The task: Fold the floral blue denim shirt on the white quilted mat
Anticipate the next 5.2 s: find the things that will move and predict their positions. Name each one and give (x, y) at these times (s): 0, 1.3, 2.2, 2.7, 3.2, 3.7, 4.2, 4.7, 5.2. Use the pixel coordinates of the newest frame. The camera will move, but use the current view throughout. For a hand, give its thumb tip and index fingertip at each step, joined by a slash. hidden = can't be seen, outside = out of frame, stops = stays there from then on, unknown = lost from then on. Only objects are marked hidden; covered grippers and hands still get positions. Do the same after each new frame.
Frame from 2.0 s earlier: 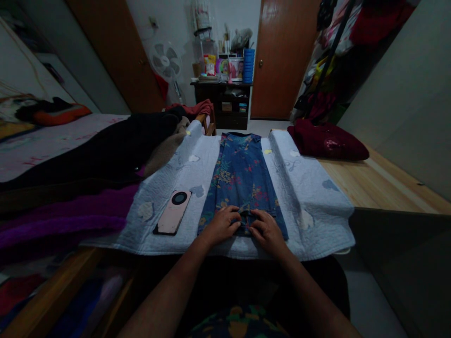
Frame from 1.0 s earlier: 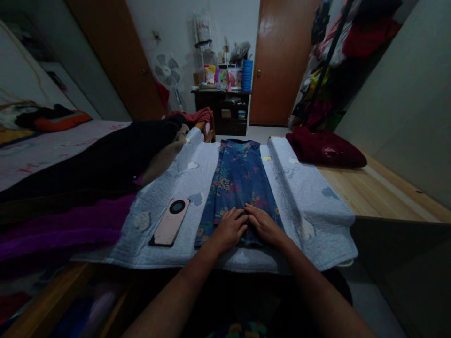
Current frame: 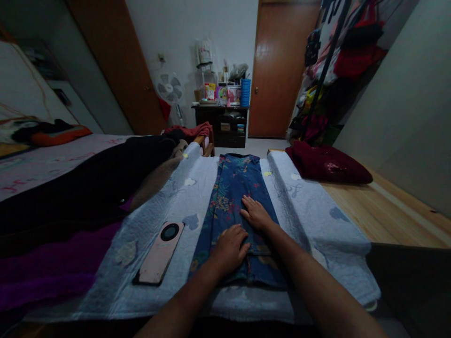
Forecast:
left hand: (249, 244)/(250, 238) (243, 184)/(245, 179) (244, 184)/(244, 178) (244, 185)/(244, 178) (244, 184)/(244, 178) (244, 184)/(244, 178) (244, 184)/(243, 177) (244, 185)/(243, 177) (234, 181)/(236, 175)
right hand: (241, 211)/(241, 200) (247, 190)/(247, 183) (252, 166)/(253, 162) (254, 163)/(254, 160) (257, 161)/(255, 159) (257, 160)/(258, 159) (246, 165)/(249, 162) (245, 167)/(250, 160) (242, 169)/(242, 163)

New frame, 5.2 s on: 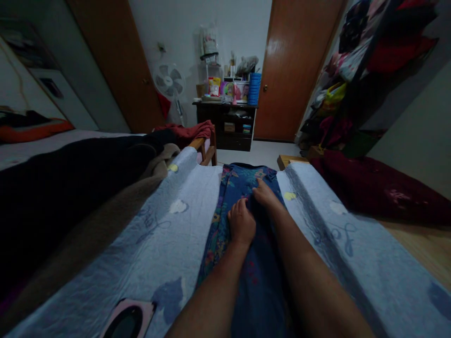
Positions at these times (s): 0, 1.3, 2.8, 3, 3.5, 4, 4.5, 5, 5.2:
left hand: (245, 211)/(248, 200) (232, 179)/(225, 175) (227, 170)/(224, 169) (226, 173)/(226, 175) (225, 177)/(219, 174) (223, 179)/(222, 176) (238, 183)/(235, 174) (236, 176)/(237, 171) (237, 177)/(239, 173)
right hand: (254, 188)/(254, 179) (245, 198)/(244, 192) stops

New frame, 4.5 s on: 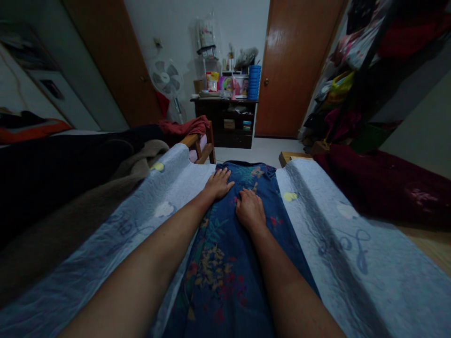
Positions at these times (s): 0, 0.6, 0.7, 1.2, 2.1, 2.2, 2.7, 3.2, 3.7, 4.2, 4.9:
left hand: (233, 183)/(231, 172) (231, 175)/(232, 169) (232, 176)/(235, 171) (237, 177)/(234, 170) (234, 187)/(231, 177) (230, 187)/(227, 177) (226, 178)/(229, 174) (228, 189)/(231, 180) (232, 189)/(226, 179) (228, 192)/(223, 181) (231, 203)/(228, 188)

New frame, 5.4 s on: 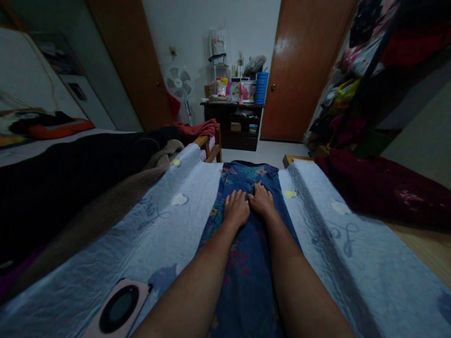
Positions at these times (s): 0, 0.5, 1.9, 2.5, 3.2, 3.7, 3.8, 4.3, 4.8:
floral blue denim shirt: (248, 237) (247, 237) (248, 244) (245, 252) (247, 263) (246, 259) (245, 258) (247, 254) (245, 251)
left hand: (246, 202)/(245, 193) (254, 205)/(250, 194) (255, 207)/(252, 196) (262, 247)/(262, 227) (262, 332)/(256, 278) (262, 325)/(246, 270) (263, 326)/(244, 270) (239, 281)/(231, 251) (247, 296)/(237, 254)
right hand: (250, 194)/(255, 184) (259, 193)/(265, 185) (264, 218)/(269, 207) (265, 260)/(268, 238) (272, 291)/(266, 265) (256, 255)/(254, 233) (252, 249)/(255, 228) (237, 232)/(245, 213) (240, 217)/(250, 202)

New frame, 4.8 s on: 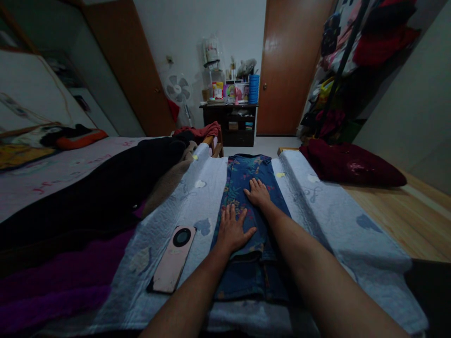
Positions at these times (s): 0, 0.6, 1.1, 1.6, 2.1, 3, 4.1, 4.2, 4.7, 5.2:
left hand: (253, 228)/(245, 210) (245, 224)/(244, 209) (246, 224)/(244, 211) (251, 250)/(247, 231) (251, 259)/(258, 245) (250, 240)/(246, 223) (257, 238)/(253, 220) (259, 239)/(254, 220) (261, 241)/(260, 224) (256, 241)/(259, 224)
right hand: (245, 190)/(251, 181) (247, 222)/(252, 206) (261, 251)/(260, 229) (262, 250)/(261, 230) (264, 244)/(261, 228) (265, 248)/(261, 229) (259, 264)/(262, 238) (261, 268)/(263, 241) (268, 257)/(265, 248) (264, 233)/(263, 221)

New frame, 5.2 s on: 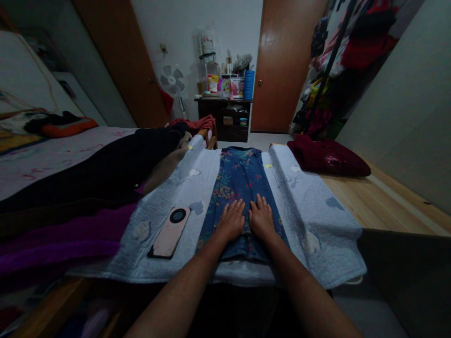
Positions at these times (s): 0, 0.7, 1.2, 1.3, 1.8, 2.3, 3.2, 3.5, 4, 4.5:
right hand: (250, 211)/(250, 203) (244, 202)/(246, 192) (245, 207)/(248, 197) (246, 208)/(249, 198) (251, 220)/(253, 207) (249, 208)/(247, 199) (248, 214)/(252, 202) (249, 220)/(252, 206) (253, 231)/(252, 216) (255, 241)/(254, 223)

